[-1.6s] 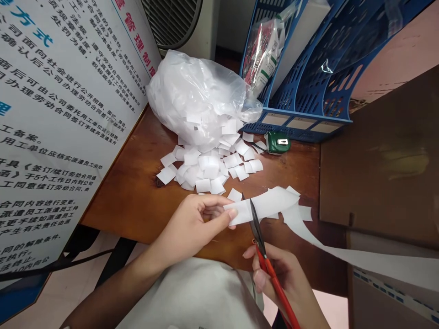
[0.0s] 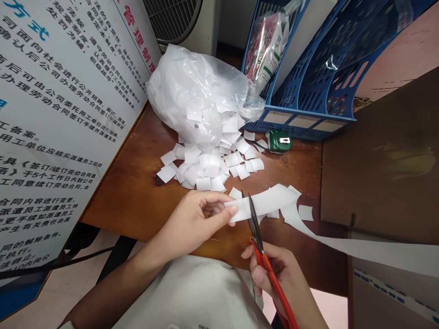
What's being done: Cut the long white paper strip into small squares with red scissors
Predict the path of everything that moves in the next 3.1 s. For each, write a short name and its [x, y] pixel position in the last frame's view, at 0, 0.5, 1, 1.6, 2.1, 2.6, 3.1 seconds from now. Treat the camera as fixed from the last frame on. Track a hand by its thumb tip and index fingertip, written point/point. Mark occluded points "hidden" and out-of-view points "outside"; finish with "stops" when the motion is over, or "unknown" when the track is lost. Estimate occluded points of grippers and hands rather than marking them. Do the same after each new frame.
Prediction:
long white paper strip: [318, 238] [319, 241] [319, 247] [319, 246] [318, 243] [318, 246] [319, 247]
left hand: [240, 208]/[240, 218] [240, 210]/[240, 217] [240, 210]/[240, 217] [238, 209]/[238, 218] [236, 210]/[235, 216] [235, 215]/[235, 219] [235, 213]/[233, 222]
right hand: [250, 267]/[244, 262] [249, 267]/[245, 266] [245, 266]/[246, 272] [243, 264]/[246, 273] [239, 262]/[249, 273] [240, 264]/[250, 275] [240, 266]/[249, 278]

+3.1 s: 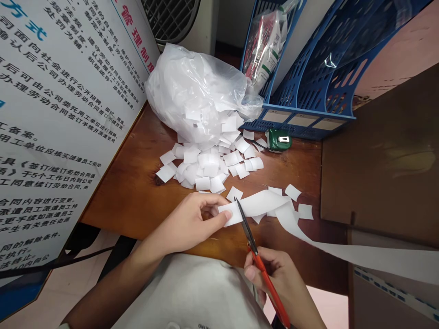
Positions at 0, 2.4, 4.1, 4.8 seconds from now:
red-handled scissors: [258, 258] [257, 242] stops
long white paper strip: [318, 245] outside [327, 234] [321, 206]
small white paper square: [230, 214] [217, 213] hidden hidden
left hand: [234, 212]/[232, 221] [216, 172]/[215, 173] [219, 217]/[213, 226] [220, 204]/[213, 217]
right hand: [240, 265]/[249, 277] [404, 170]/outside outside/[405, 197] [281, 198]/[261, 199]

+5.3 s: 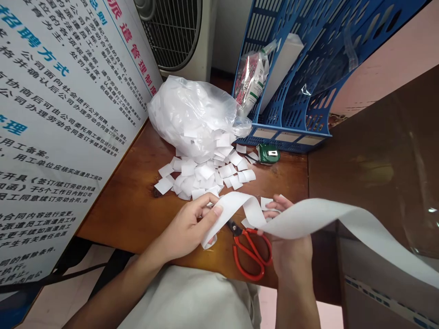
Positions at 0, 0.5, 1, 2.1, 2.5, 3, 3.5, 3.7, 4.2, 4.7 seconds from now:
long white paper strip: [309, 216] [326, 235] [324, 230] [328, 237] [329, 227] [328, 227] [327, 225] [330, 223] [324, 223] [325, 223]
small white paper square: hidden hidden hidden [240, 225] [241, 219] [240, 220] [239, 219] [238, 215] [239, 220] [236, 217]
left hand: [222, 209]/[219, 218] [235, 221]/[230, 213] [221, 211]/[217, 223] [239, 225]/[246, 222] [235, 225]/[249, 221] [238, 223]/[248, 222] [238, 220]/[249, 216] [238, 218]/[245, 215] [232, 217]/[246, 214] [233, 219]/[248, 218]
right hand: [285, 208]/[277, 201] [245, 236]/[235, 235] [279, 205]/[268, 217] [248, 231]/[251, 214] [242, 225]/[249, 211] [241, 223]/[247, 213] [240, 221]/[247, 212] [248, 215]/[254, 211] [241, 221]/[243, 222] [240, 219]/[240, 218]

